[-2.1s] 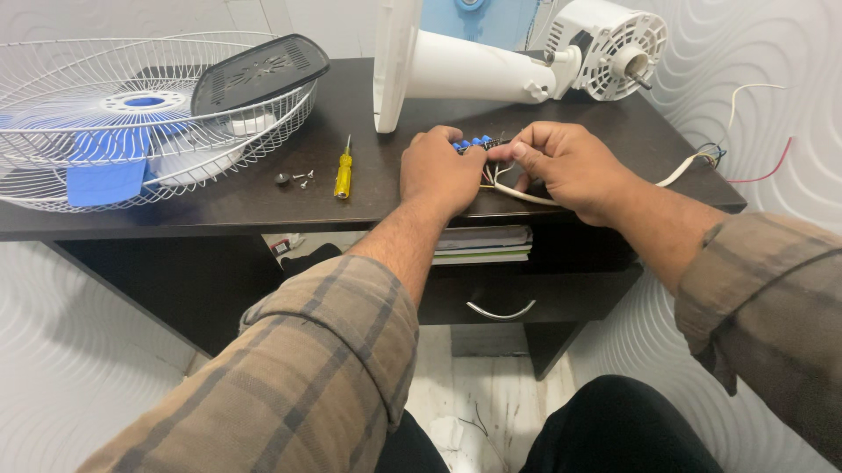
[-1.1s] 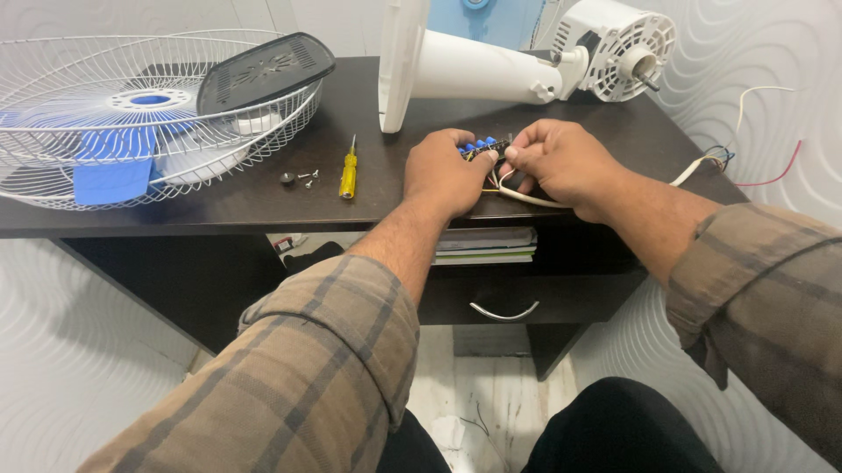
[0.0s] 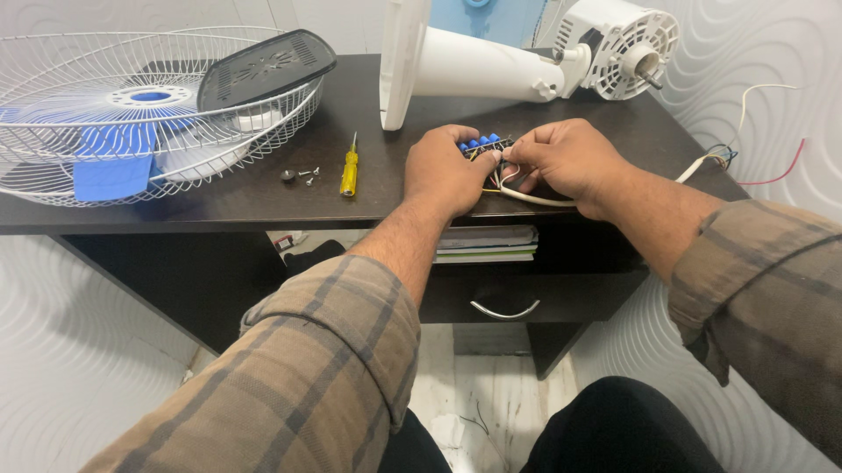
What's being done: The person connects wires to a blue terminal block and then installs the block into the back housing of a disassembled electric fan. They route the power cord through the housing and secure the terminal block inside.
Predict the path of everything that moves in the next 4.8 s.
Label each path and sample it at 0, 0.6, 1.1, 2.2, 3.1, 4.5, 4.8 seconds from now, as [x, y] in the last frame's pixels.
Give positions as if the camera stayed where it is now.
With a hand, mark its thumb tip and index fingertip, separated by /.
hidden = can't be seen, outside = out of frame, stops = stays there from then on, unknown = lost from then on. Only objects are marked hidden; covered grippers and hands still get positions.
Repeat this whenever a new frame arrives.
left hand: [496, 157]/[475, 138] [496, 158]/[476, 137] [496, 158]/[476, 135] [499, 163]/[480, 135] [496, 153]/[492, 153] [498, 135]/[495, 154] [506, 149]/[499, 159]
right hand: [509, 150]/[508, 165] [509, 154]/[507, 167] [510, 149]/[506, 161] [513, 147]/[507, 160] [516, 159]/[511, 144] [508, 161]/[506, 153] [511, 162]/[507, 155]

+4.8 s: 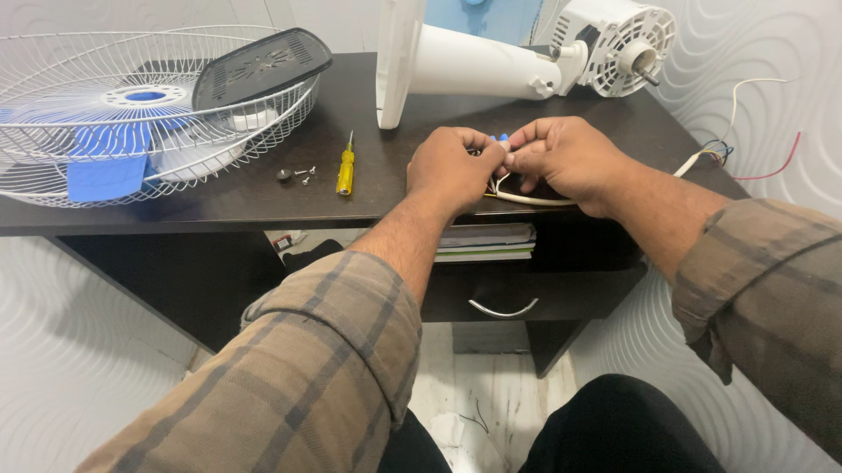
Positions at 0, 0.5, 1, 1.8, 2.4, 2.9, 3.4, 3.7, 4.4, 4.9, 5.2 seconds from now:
black terminal block with blue buttons: [496, 142] [488, 141] [482, 146] [492, 131] [484, 132] [477, 143] [482, 137] [475, 141] [477, 136] stops
white power cord with colored wires: [530, 201] [530, 199] [532, 199] [531, 194] [535, 183] [531, 184] [530, 185] [530, 185] [535, 184] stops
left hand: [504, 148]/[498, 158] [496, 147]/[490, 150] [500, 145]/[496, 148] [485, 130]/[480, 133] [483, 142]/[476, 148] [503, 141]/[500, 130] [482, 127]/[478, 136] [495, 142]/[493, 140] [488, 146]/[461, 128] [496, 140]/[468, 126] [499, 141]/[473, 126]
right hand: [510, 161]/[506, 153] [506, 165]/[504, 147] [513, 142]/[506, 140] [504, 145]/[509, 149] [514, 139]/[508, 140] [505, 148]/[502, 149] [503, 153]/[500, 154] [502, 152]/[499, 155] [508, 139]/[505, 139] [518, 138]/[523, 150] [517, 139]/[523, 152]

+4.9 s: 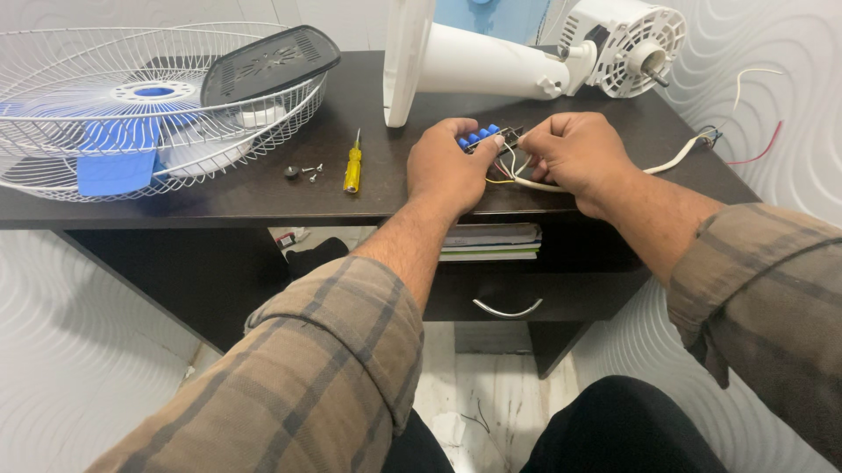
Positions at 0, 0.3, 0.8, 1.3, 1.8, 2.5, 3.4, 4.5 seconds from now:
left hand: [499, 142]/[472, 128] [502, 143]/[476, 127] [503, 145]/[477, 127] [504, 147]/[489, 135] [506, 149]/[498, 149] [506, 150]/[496, 150] [509, 151]/[497, 151] [500, 157]/[499, 130]

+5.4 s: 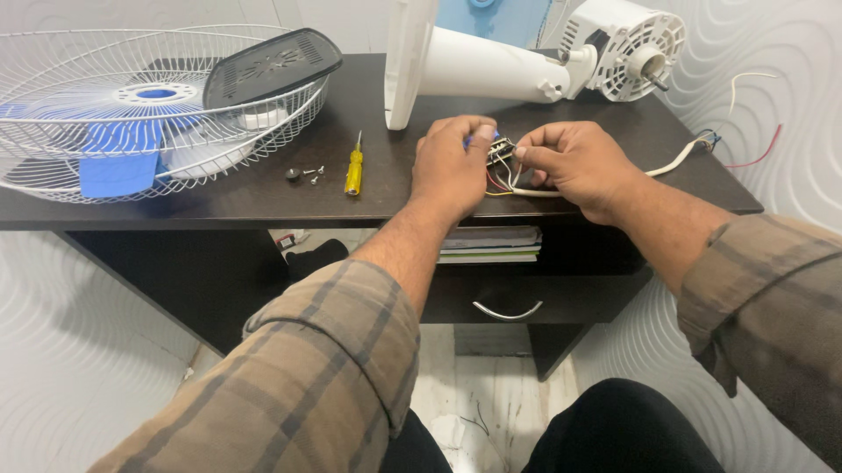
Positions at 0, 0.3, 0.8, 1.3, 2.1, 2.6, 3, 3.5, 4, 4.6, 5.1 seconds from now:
black terminal block with blue buttons: [495, 146] [484, 148] [496, 137] [477, 150] [501, 147] [473, 147] [482, 148] [482, 148] [489, 149] [495, 146] [485, 150]
left hand: [487, 130]/[490, 130] [503, 151]/[497, 156] [501, 143]/[498, 150] [506, 138]/[490, 152] [497, 139]/[492, 150] [508, 141]/[497, 147] [493, 146]/[488, 151] [503, 157]/[506, 138] [496, 146]/[494, 150] [487, 121]/[480, 147] [502, 148]/[494, 150]

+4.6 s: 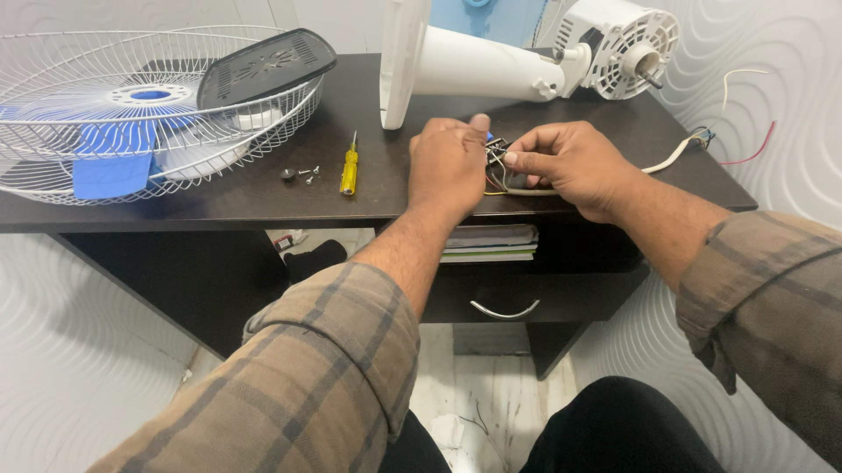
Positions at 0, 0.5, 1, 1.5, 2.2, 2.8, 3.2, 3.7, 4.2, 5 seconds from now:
black terminal block with blue buttons: [493, 146] [483, 150] [499, 146] [476, 146] [486, 145] [487, 145] [489, 142] [490, 144] [490, 148] [489, 153]
left hand: [485, 121]/[478, 147] [500, 148]/[493, 150] [496, 136]/[490, 163] [507, 137]/[485, 153] [489, 133]/[471, 132] [498, 158]/[472, 127] [506, 153]/[478, 126] [507, 155]/[487, 136] [509, 158]/[499, 145] [509, 165]/[503, 155]
right hand: [508, 160]/[506, 163] [508, 160]/[505, 162] [507, 161]/[504, 165] [508, 159]/[506, 162] [510, 153]/[510, 156] [517, 141]/[515, 148] [521, 140]/[522, 150] [518, 140]/[518, 149] [518, 140]/[519, 150] [510, 150]/[517, 152]

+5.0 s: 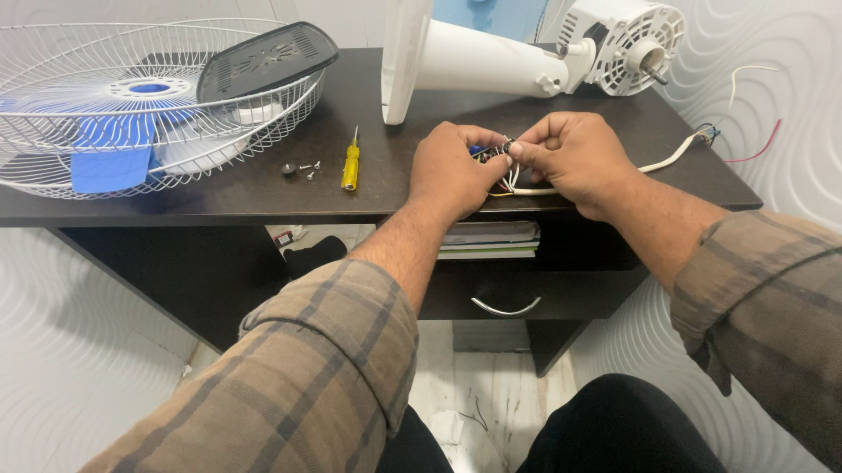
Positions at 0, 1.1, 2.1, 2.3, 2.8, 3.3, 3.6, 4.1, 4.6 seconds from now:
left hand: [509, 164]/[503, 153] [507, 159]/[503, 145] [506, 162]/[503, 143] [505, 164]/[506, 146] [505, 163]/[505, 146] [504, 154]/[507, 140] [504, 154]/[504, 142] [507, 154]/[508, 146] [501, 163]/[484, 106]
right hand: [511, 148]/[517, 150] [513, 153]/[514, 144] [513, 153]/[517, 150] [515, 153]/[517, 155] [515, 156]/[523, 141] [515, 154]/[525, 141] [515, 153]/[527, 140] [512, 156]/[525, 140] [533, 147]/[539, 131]

